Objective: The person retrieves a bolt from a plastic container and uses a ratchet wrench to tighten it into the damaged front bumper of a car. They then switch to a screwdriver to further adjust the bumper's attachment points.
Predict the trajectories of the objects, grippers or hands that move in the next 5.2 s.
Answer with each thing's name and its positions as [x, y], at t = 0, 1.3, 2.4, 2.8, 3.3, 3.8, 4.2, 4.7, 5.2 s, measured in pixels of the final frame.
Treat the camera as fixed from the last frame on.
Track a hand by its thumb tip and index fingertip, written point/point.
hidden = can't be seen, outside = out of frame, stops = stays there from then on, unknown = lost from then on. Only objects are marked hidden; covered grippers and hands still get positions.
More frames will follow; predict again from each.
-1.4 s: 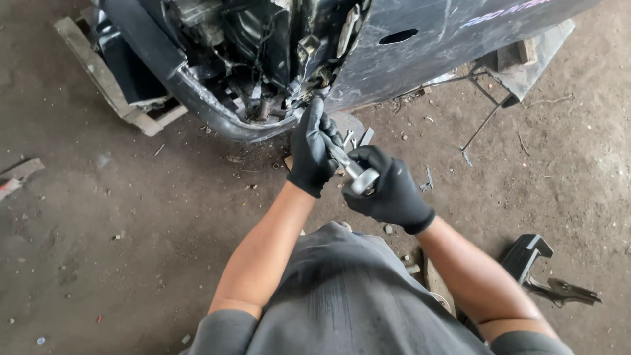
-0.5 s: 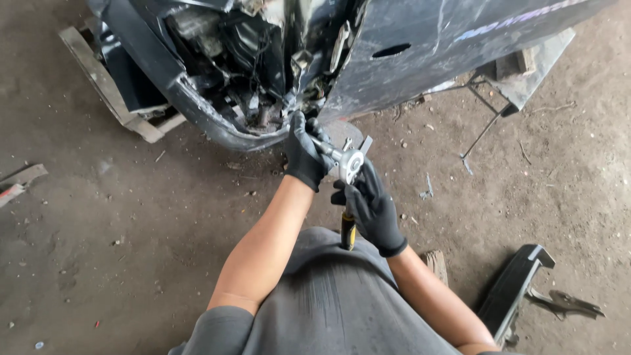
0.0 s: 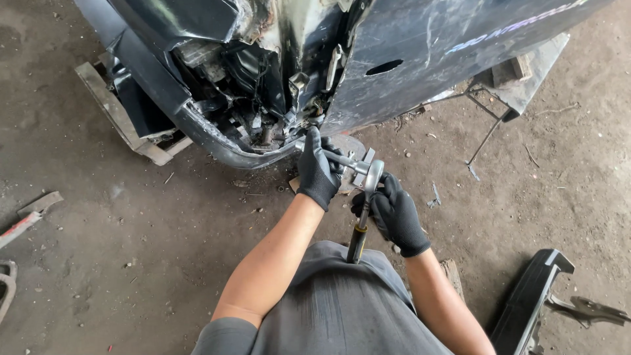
ratchet wrench with socket extension: [367, 176] [426, 104] [380, 120] [390, 121] [405, 118] [403, 121] [406, 117] [404, 120] [392, 127]
left hand: [312, 129]/[324, 143] [316, 73]/[308, 81] [304, 84]/[320, 81] [327, 90]/[336, 84] [325, 87]/[335, 79] [329, 89]/[336, 75] [338, 87]/[344, 70] [341, 83]/[344, 74] [342, 83]/[346, 77]
right hand: [380, 196]/[372, 179] [435, 109]/[421, 101] [382, 133]/[380, 110] [396, 134]/[395, 113] [414, 130]/[410, 112] [410, 136]/[408, 115] [426, 125]/[408, 114] [414, 134]/[407, 115] [389, 151]/[396, 120]

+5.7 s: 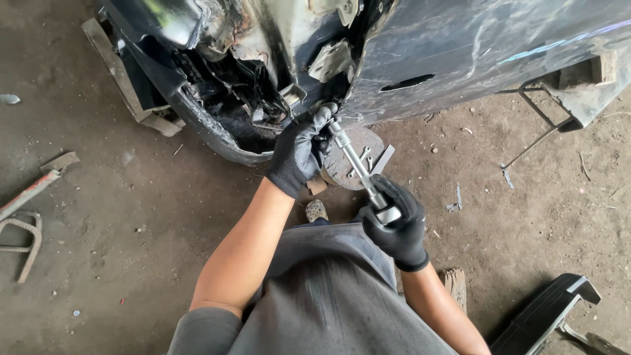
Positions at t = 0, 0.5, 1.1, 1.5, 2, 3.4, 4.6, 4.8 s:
ratchet wrench with socket extension: [369, 185] [379, 169] [368, 132] [367, 124] [372, 123] [406, 172] [387, 147] [360, 136]
handful of steel bolts: hidden hidden hidden hidden hidden [315, 128] [315, 109] [321, 114]
single steel bolt: hidden hidden [331, 60] [335, 56] [334, 65] [364, 110] [341, 82] [321, 74]
left hand: [322, 112]/[330, 109] [340, 92]/[354, 91] [324, 70]/[332, 68] [332, 70]/[333, 67] [327, 90]/[340, 93] [285, 98]/[338, 85] [300, 83]/[325, 75] [302, 72]/[320, 78]
right hand: [367, 210]/[377, 180] [366, 193]/[380, 162] [361, 153]/[369, 122] [363, 149]/[370, 115] [376, 150]/[375, 120] [421, 210]/[407, 165] [399, 183]/[396, 146] [363, 166]/[368, 133]

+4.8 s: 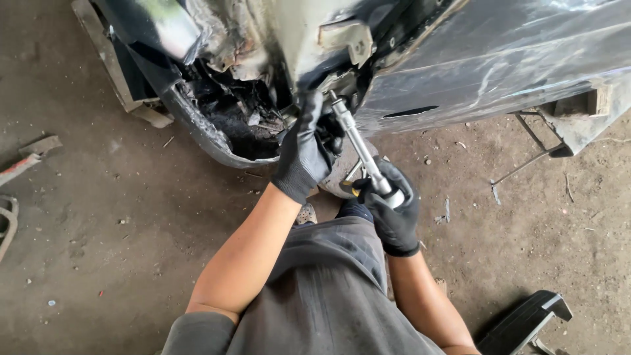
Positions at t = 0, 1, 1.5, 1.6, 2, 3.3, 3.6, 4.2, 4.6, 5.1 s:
ratchet wrench with socket extension: [371, 166] [379, 152] [385, 145] [383, 147] [382, 146] [379, 126] [357, 155] [396, 165] [393, 157] [391, 157]
handful of steel bolts: [331, 140] [341, 123] hidden hidden hidden hidden hidden hidden hidden hidden
single steel bolt: [333, 97] [343, 81] [344, 88] [340, 87] [345, 83] hidden hidden hidden hidden hidden
left hand: [314, 96]/[332, 102] [325, 83]/[343, 75] [327, 101]/[338, 108] [319, 98]/[336, 108] [322, 97]/[335, 105] [387, 140]/[375, 143] [346, 111]/[354, 126] [377, 130]/[386, 134] [364, 124]/[376, 116] [370, 118]/[388, 129]
right hand: [372, 199]/[379, 162] [374, 178]/[380, 145] [392, 178]/[392, 141] [387, 178]/[387, 142] [385, 173]/[384, 138] [399, 159]/[396, 126] [404, 158]/[397, 125] outside/[608, 83] [613, 130]/outside [560, 116]/[565, 74]

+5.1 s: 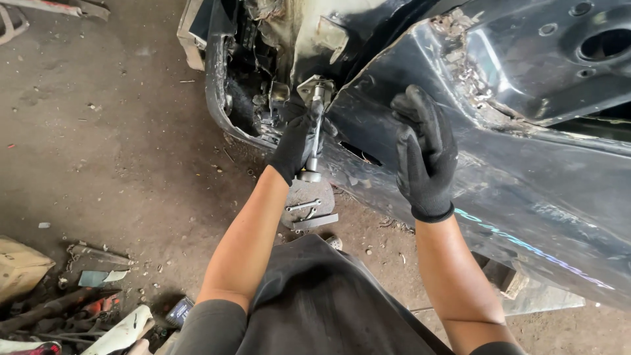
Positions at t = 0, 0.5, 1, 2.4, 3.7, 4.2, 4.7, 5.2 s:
ratchet wrench with socket extension: [314, 153] [308, 148] [308, 145] [294, 153] [191, 331] [176, 345] outside outside
single steel bolt: hidden hidden hidden [283, 93] [130, 338] outside outside outside
left hand: [317, 107]/[326, 132] [305, 107]/[319, 123] [307, 110]/[312, 115] [258, 151]/[259, 154] [181, 310]/[201, 296] [177, 343]/[185, 330] outside outside
right hand: [403, 129]/[412, 92] [322, 163]/[323, 136] [287, 165]/[307, 129] [292, 175]/[291, 157] outside [195, 350]/[179, 338] outside outside

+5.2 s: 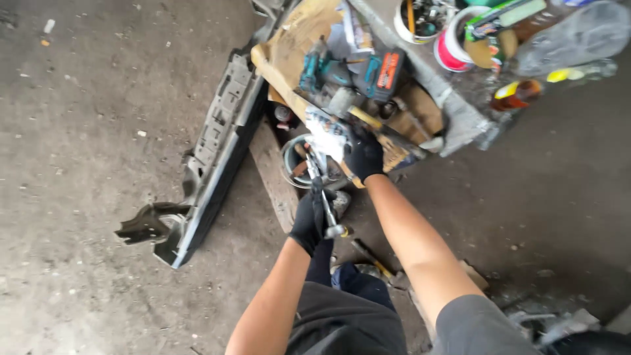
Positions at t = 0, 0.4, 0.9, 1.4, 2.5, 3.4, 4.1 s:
ratchet wrench with socket extension: [327, 210] [320, 206] [401, 313] outside outside outside outside
teal-handled screwdriver: [335, 125] [349, 128] [468, 333] outside outside outside hidden
single steel bolt: [308, 151] [309, 148] [429, 260] outside outside outside outside
left hand: [322, 187]/[331, 196] [318, 181]/[327, 197] [407, 284]/[423, 276] outside outside outside outside
right hand: [344, 145]/[349, 128] [358, 149]/[364, 138] [418, 318]/[415, 297] outside outside outside outside

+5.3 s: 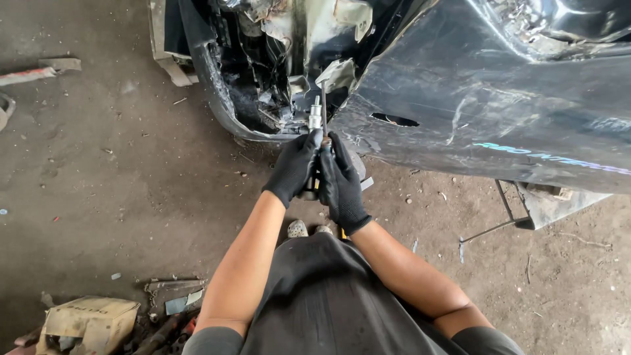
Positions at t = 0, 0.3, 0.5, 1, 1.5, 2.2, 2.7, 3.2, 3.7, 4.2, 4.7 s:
ratchet wrench with socket extension: [313, 168] [316, 157] [315, 159] [312, 174] [321, 174] [328, 176] [321, 193] [301, 213] [303, 208] [331, 212] [394, 210]
teal-handled screwdriver: [325, 143] [324, 141] [321, 143] [325, 160] [332, 148] [334, 145] [337, 156] stops
single steel bolt: [317, 101] [322, 94] [320, 94] hidden hidden [311, 111] [300, 130] [251, 178] [257, 165] [296, 147] [374, 135]
left hand: [318, 132]/[325, 144] [336, 138]/[332, 147] [332, 135]/[333, 143] [320, 146]/[324, 146] [337, 149]/[339, 145] [338, 145]/[346, 145] [331, 153]/[336, 152] [272, 178]/[290, 193] [279, 174]/[300, 174] [328, 177]/[342, 191] [294, 161]/[319, 152]
right hand: [327, 154]/[331, 134] [341, 154]/[340, 142] [345, 132]/[345, 113] [320, 101]/[319, 81] [309, 99]/[312, 65] [338, 114]/[327, 94] [341, 182]/[341, 152] [325, 233]/[315, 203] [304, 235]/[312, 195] [324, 256]/[326, 193] [379, 254]/[395, 192]

